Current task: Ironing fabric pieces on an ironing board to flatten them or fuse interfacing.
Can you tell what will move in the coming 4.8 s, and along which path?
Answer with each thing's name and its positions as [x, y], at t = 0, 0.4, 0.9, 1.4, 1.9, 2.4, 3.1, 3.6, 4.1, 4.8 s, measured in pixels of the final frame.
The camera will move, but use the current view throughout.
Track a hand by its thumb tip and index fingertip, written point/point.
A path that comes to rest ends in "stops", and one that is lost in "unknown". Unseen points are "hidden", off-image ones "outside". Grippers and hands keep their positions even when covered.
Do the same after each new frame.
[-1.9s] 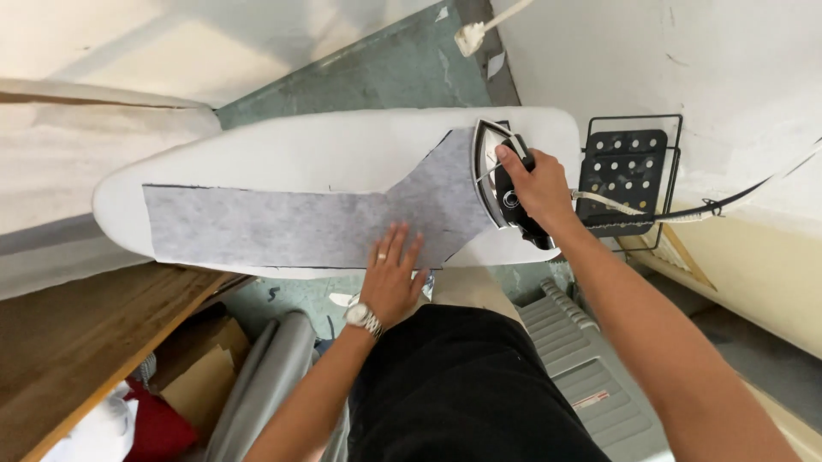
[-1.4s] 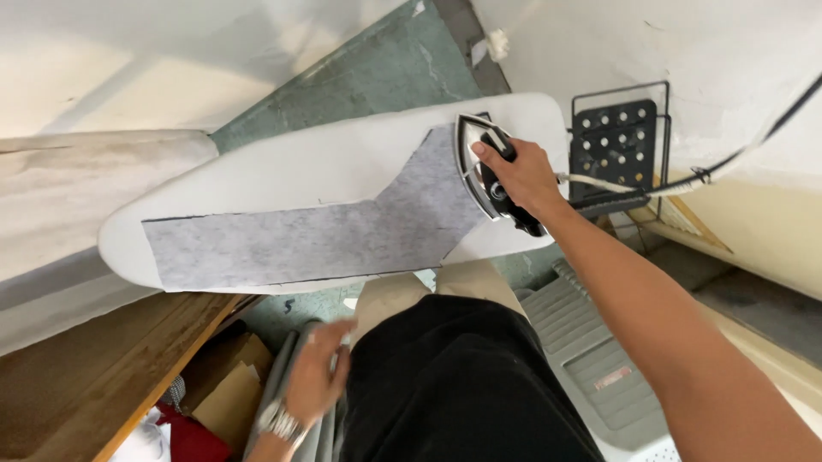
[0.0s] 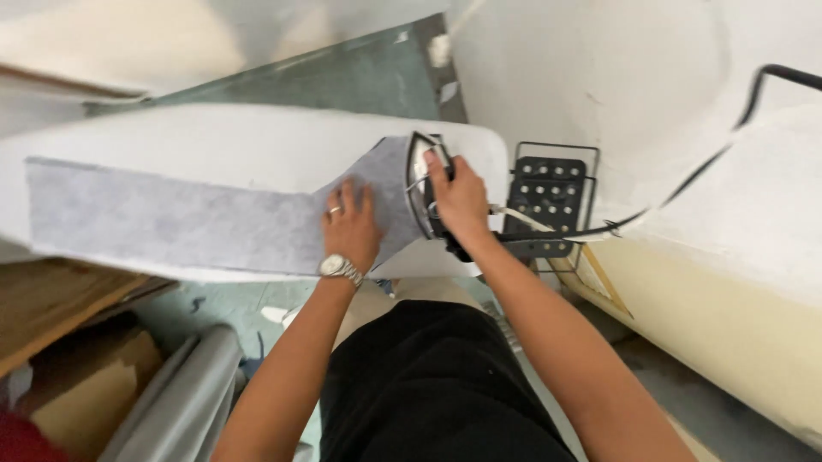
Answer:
steam iron with black handle: [437, 193] [435, 178] [436, 181] [440, 181] [445, 188] [430, 183] [395, 198] [399, 196] [394, 197] [425, 191]
left hand: [378, 239]/[366, 191] [373, 250]/[362, 192] [370, 238]/[366, 190] [361, 250]/[345, 191] [349, 236]/[349, 194] [362, 259]/[338, 198] [358, 267]/[330, 204] [355, 267]/[327, 204] [361, 259]/[331, 200] [366, 257]/[335, 198]
right hand: [428, 153]/[443, 178] [426, 140]/[442, 163] [426, 139]/[451, 171] [433, 137]/[447, 165] [446, 132]/[457, 166] [407, 144]/[435, 173] [372, 171]/[402, 195] [369, 169]/[396, 192] [373, 169]/[399, 175] [409, 150]/[435, 153]

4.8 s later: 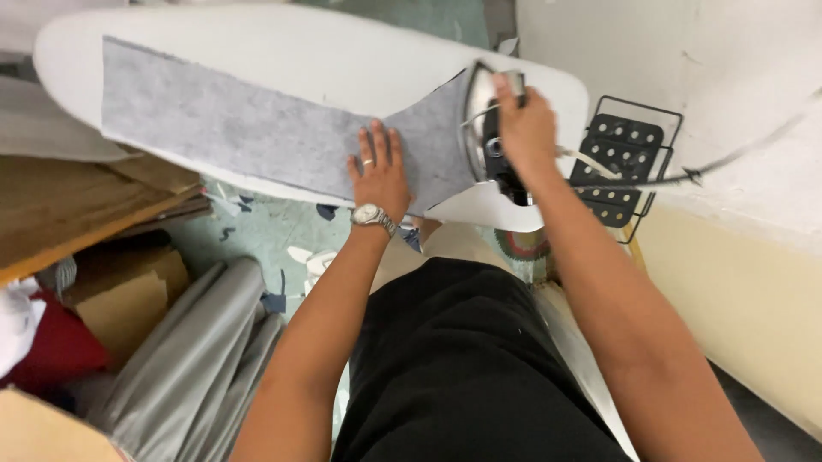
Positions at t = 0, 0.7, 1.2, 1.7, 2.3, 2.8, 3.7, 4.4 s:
steam iron with black handle: [496, 131] [488, 128] [451, 146] [431, 156] [438, 165] [428, 155] [401, 155] [365, 137]
left hand: [412, 199]/[391, 130] [414, 203]/[392, 132] [381, 190]/[352, 128] [248, 126]/[202, 93] [261, 120]/[219, 77] [264, 131]/[234, 82] [243, 120]/[210, 96] [210, 100]/[176, 88]
right hand: [493, 78]/[511, 93] [484, 82]/[520, 88] [436, 119]/[459, 139] [421, 132]/[453, 160] [428, 143]/[460, 172] [401, 132]/[433, 157] [357, 165]/[403, 164] [327, 149]/[375, 148]

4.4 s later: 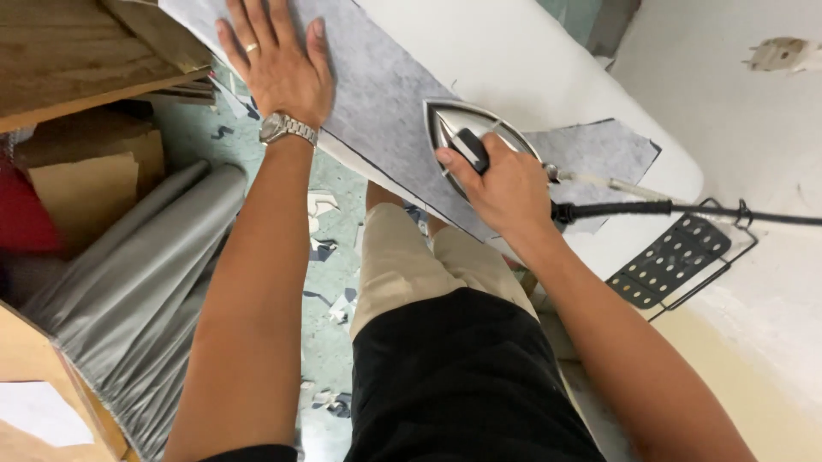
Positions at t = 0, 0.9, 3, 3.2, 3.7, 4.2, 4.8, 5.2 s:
steam iron with black handle: [485, 157] [481, 204] [359, 122] [293, 22] outside [194, 15] [173, 16] [176, 23]
right hand: [443, 156]/[484, 167] [430, 227]/[474, 206] [302, 124]/[365, 120] [242, 10]/[318, 40] outside [132, 6]/[220, 21] outside/[194, 14] outside/[194, 17]

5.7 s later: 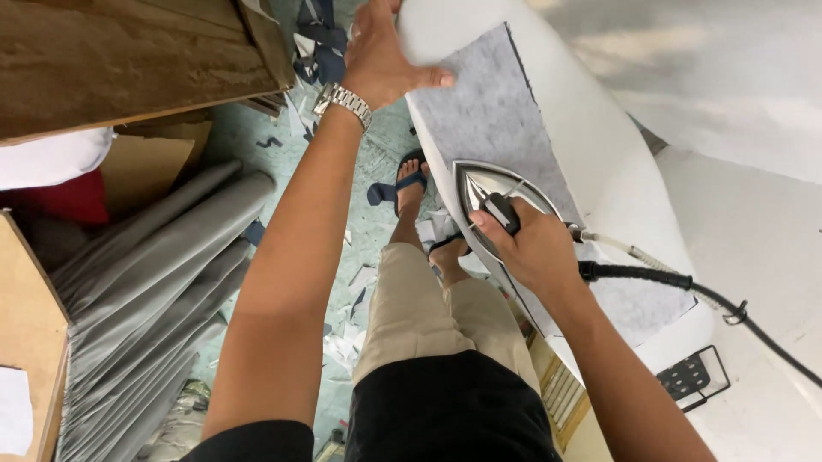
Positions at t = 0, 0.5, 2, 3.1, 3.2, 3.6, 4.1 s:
steam iron with black handle: [507, 216] [505, 209] [478, 118] [532, 95] [529, 89] [501, 118] [497, 106]
left hand: [452, 78]/[404, 3] [445, 76]/[402, 8] [402, 10]/[403, 17] [426, 73]/[399, 33] stops
right hand: [475, 216]/[508, 228] [471, 210]/[510, 223] [446, 95]/[488, 124] [524, 36]/[567, 87] [520, 27]/[565, 78] [482, 97]/[522, 113] [474, 70]/[521, 110]

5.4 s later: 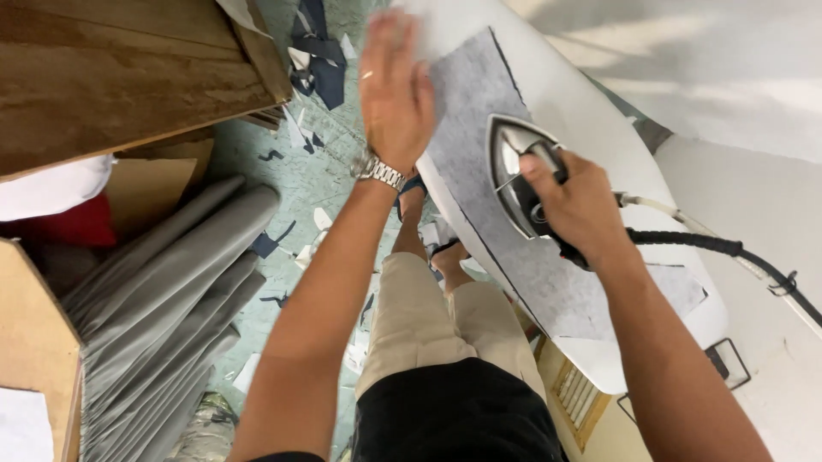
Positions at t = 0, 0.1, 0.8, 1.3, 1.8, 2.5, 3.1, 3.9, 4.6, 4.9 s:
steam iron with black handle: [533, 180] [527, 195] [561, 185] [527, 223] [521, 237] [523, 263] [569, 219] [566, 245] [550, 283] [555, 295]
left hand: [422, 71]/[418, 26] [475, 83]/[487, 39] [490, 98]/[495, 51] [502, 92]/[496, 50] [502, 90]/[492, 48] [492, 95]/[491, 51] [500, 98]/[500, 52] [493, 97]/[488, 47] [497, 107]/[475, 43] [511, 110]/[486, 54]
right hand: [516, 164]/[539, 194] [501, 190]/[528, 208] [541, 166]/[566, 189] [482, 233]/[518, 239] [468, 239]/[504, 249] [475, 266]/[508, 273] [544, 200]/[564, 232] [535, 231]/[548, 256] [504, 288]/[527, 283] [509, 306]/[538, 305]

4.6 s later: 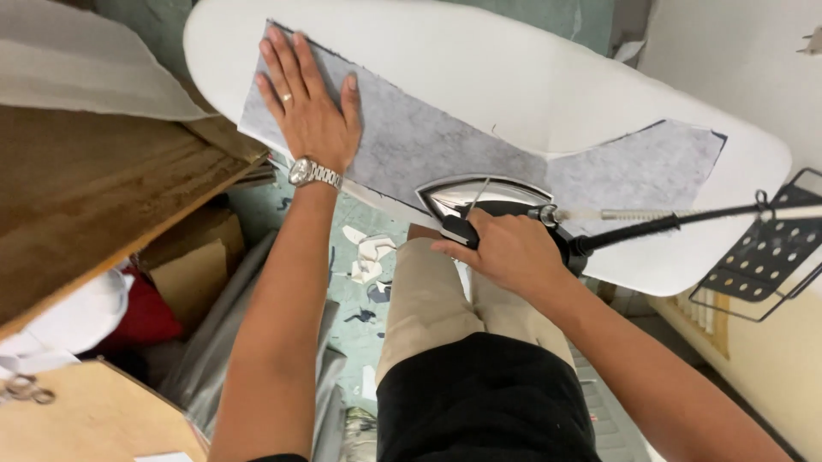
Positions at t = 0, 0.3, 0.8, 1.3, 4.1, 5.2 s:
steam iron with black handle: [495, 218] [509, 228] [532, 198] [535, 202] [552, 246] [637, 175]
right hand: [436, 248]/[480, 227] [456, 261]/[504, 244] [496, 209]/[541, 211] [489, 218]/[536, 224] [512, 281]/[549, 255] [586, 222]/[634, 200]

